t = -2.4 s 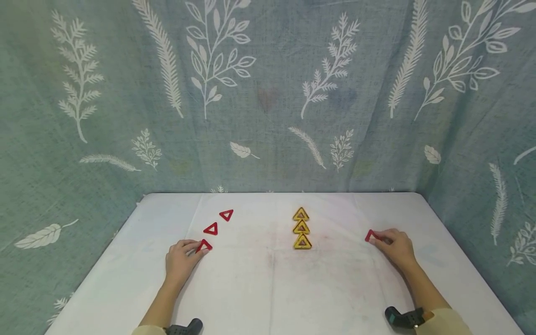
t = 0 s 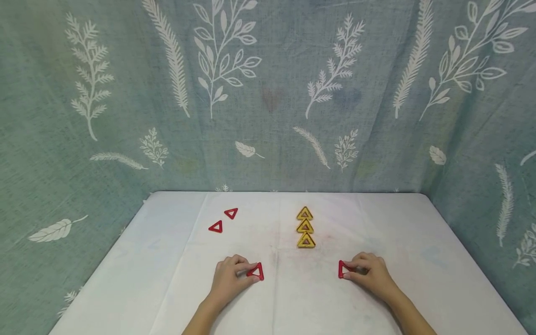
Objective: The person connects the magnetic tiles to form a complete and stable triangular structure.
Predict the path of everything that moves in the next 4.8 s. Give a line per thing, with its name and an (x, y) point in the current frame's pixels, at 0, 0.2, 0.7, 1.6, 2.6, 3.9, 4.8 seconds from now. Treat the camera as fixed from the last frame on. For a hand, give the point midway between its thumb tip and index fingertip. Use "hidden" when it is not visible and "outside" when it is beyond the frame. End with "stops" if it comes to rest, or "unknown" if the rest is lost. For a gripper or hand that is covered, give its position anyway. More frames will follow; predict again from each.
red and yellow triangular magnetic tile: (344, 270) (341, 272) (328, 278) (317, 286) stops
red and yellow triangular magnetic tile: (256, 272) (265, 275) (282, 283) (297, 286) (303, 286) stops
left hand: (248, 270) (257, 274) (273, 281) (288, 284) (278, 273) (227, 245) (207, 228)
right hand: (333, 269) (329, 271) (317, 277) (305, 284) stops

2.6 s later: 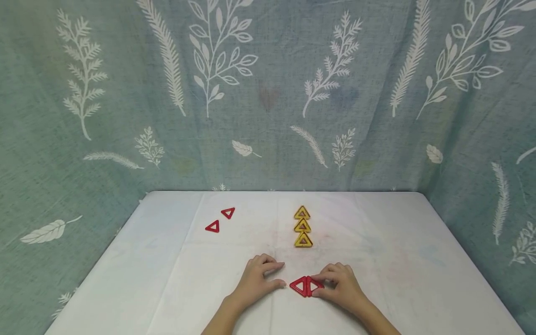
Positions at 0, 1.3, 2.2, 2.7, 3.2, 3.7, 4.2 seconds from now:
red and yellow triangular magnetic tile: (214, 226) (214, 226) (214, 226) (214, 227) (216, 234) (221, 241) (227, 246)
left hand: (275, 273) (224, 245) (204, 228) (205, 226) (208, 233) (213, 241) (221, 246)

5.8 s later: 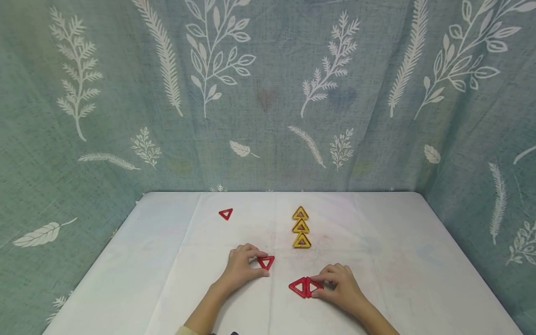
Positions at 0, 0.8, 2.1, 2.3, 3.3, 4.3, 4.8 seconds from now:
red and yellow triangular magnetic tile: (266, 262) (284, 272) (293, 275) stops
left hand: (259, 264) (277, 274) (285, 276) (282, 273) (238, 228) (217, 213) (217, 215)

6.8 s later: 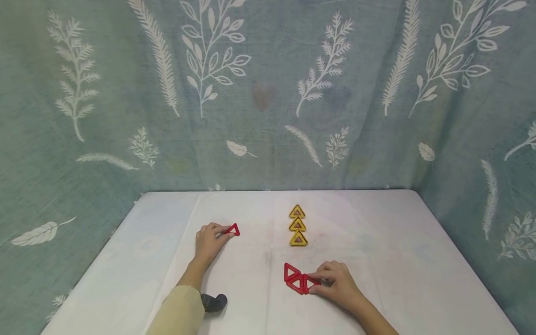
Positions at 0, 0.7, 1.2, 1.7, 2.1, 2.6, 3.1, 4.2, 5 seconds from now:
red and yellow triangular magnetic tile: (234, 231) (239, 247) (249, 265) (256, 275) (263, 282) (279, 296) (287, 293) (290, 290) (292, 294)
left hand: (222, 230) (226, 246) (238, 265) (245, 274) (252, 281) (268, 294) (276, 294) (282, 286) (277, 271)

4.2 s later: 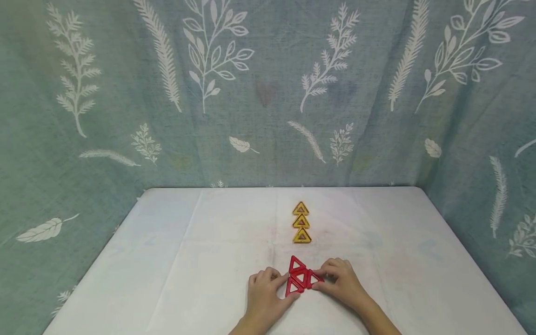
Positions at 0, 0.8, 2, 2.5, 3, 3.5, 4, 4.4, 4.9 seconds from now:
red and yellow triangular magnetic tile: (313, 279) (314, 279) (314, 270) (313, 269) (313, 269) (312, 269) stops
red and yellow triangular magnetic tile: (293, 288) (295, 291) (304, 289) stops
left hand: (285, 282) (280, 268) (280, 266) (280, 266) (282, 264) (283, 266) (286, 268) stops
right hand: (302, 278) (303, 277) (308, 270) (307, 269) (307, 268) (305, 266) (302, 269) stops

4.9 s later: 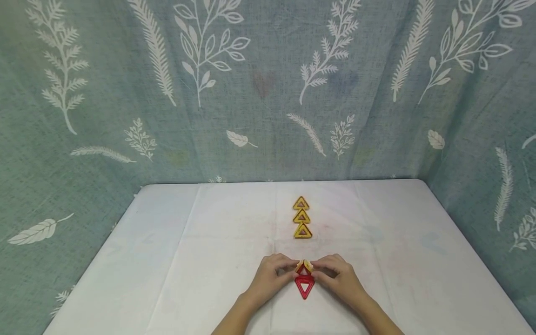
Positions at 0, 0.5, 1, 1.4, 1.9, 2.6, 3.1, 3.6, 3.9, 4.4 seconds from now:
red and yellow triangular magnetic tile: (305, 287) (302, 283) (300, 283) (298, 277) (295, 270) (295, 269) (298, 268) (298, 265) (299, 263) (301, 255)
left hand: (289, 268) (288, 265) (291, 278) (285, 273) (278, 270) (282, 266) (286, 271) (287, 271) (287, 268) (289, 261)

